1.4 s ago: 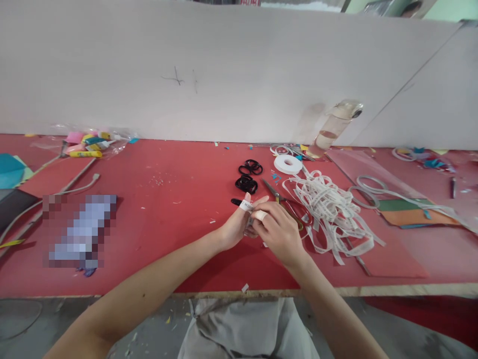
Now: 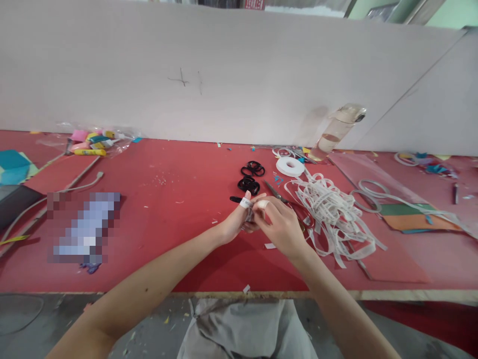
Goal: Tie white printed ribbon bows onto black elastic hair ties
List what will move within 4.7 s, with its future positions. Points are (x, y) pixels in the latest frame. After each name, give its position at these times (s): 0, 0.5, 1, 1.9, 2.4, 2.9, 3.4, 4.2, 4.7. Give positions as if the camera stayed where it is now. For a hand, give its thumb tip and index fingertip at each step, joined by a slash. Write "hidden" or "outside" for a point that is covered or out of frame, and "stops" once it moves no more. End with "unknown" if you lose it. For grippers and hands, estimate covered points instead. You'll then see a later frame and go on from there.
left hand: (251, 189)/(270, 209) (245, 187)/(268, 207) (248, 189)/(253, 217) (249, 188)/(273, 209) (249, 189)/(266, 209) (250, 191)/(264, 216) (252, 191)/(271, 201) (250, 187)/(266, 195) (252, 192)/(264, 195)
right hand: (258, 211)/(253, 213) (256, 209)/(247, 204) (257, 208)/(250, 205) (258, 208)/(253, 208) (255, 209)/(251, 208) (256, 208)/(256, 212) (259, 207)/(256, 212) (255, 211)/(247, 206) (255, 207)/(252, 211)

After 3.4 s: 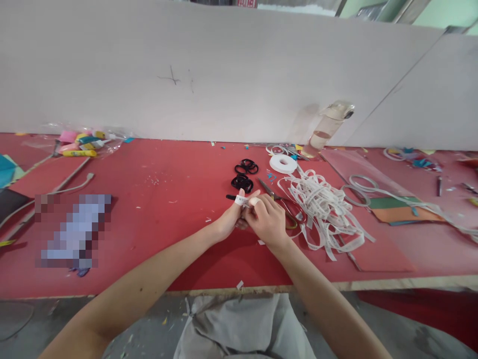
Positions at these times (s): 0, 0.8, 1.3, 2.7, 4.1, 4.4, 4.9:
left hand: (244, 188)/(264, 198) (243, 185)/(259, 192) (244, 190)/(258, 192) (243, 192)/(249, 185) (243, 188)/(258, 193) (247, 192)/(253, 187) (246, 190)/(252, 186)
right hand: (252, 204)/(249, 209) (248, 208)/(240, 203) (248, 205)/(245, 209) (246, 205)/(244, 206) (248, 203)/(247, 205) (248, 202)/(246, 205) (245, 208)/(240, 208)

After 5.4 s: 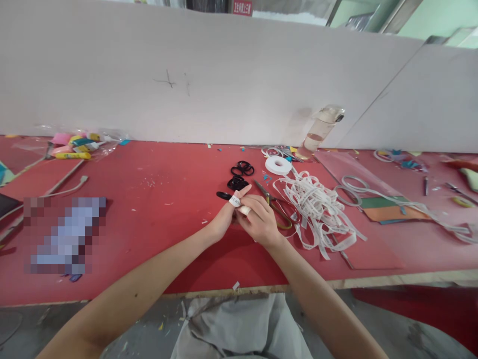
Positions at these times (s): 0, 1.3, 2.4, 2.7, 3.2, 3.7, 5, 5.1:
white printed ribbon: (236, 202) (234, 204) (234, 205) (233, 204) (235, 205) (231, 216) (230, 206) (231, 205)
black elastic hair tie: (224, 196) (225, 198) (225, 200) (224, 200) (225, 195) (235, 203) (241, 200) (242, 197)
left hand: (241, 189)/(248, 187) (234, 184)/(255, 192) (235, 186)/(252, 190) (233, 185)/(252, 190) (244, 191)/(252, 188) (249, 223)/(247, 223) (239, 188)/(237, 211) (237, 186)/(237, 212)
right hand: (239, 210)/(233, 209) (244, 205)/(243, 209) (242, 207)/(242, 210) (242, 209)/(241, 207) (245, 207)/(243, 208) (240, 220)/(238, 221) (239, 214)/(237, 215) (239, 213)/(237, 214)

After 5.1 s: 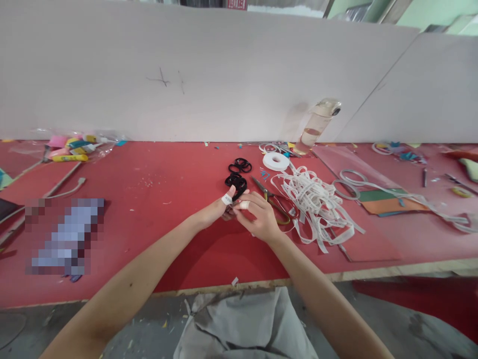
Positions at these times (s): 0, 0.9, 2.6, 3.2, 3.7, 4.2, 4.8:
black elastic hair tie: (239, 193) hidden (232, 191) (235, 188) (233, 187) (234, 187) (228, 192)

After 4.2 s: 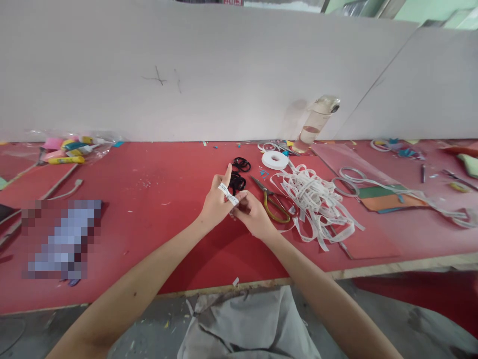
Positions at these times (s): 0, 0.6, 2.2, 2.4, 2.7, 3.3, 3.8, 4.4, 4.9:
white printed ribbon: (228, 194) (222, 196) (223, 196) (223, 195) (227, 203) (231, 211) stops
left hand: (242, 192)/(229, 163) (230, 183)/(223, 173) (220, 174)/(236, 175) (235, 186)/(239, 171) (246, 211)/(247, 171) (246, 227)/(253, 185) (248, 228)/(254, 187) (246, 224)/(249, 184) (246, 223)/(247, 182)
right hand: (230, 208)/(236, 205) (230, 210)/(241, 217) (230, 211)/(229, 202) (231, 213)/(230, 204) (239, 211)/(235, 206) (235, 213)/(233, 213) (237, 211)/(238, 212) (235, 210)/(237, 214) (234, 208)/(236, 213)

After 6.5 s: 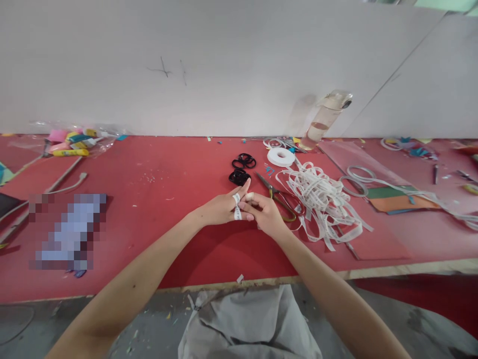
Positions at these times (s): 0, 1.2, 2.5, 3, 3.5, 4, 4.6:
white printed ribbon: (237, 206) (237, 205) (237, 205) (227, 192) (233, 195) (235, 197) (232, 191)
black elastic hair tie: hidden hidden hidden (239, 194) (239, 186) (241, 187) (236, 182)
left hand: (251, 218)/(251, 179) (254, 207)/(256, 176) (255, 217)/(250, 168) (233, 177)/(236, 162) (245, 186)/(236, 160) (255, 194)/(235, 156) (249, 188)/(229, 156)

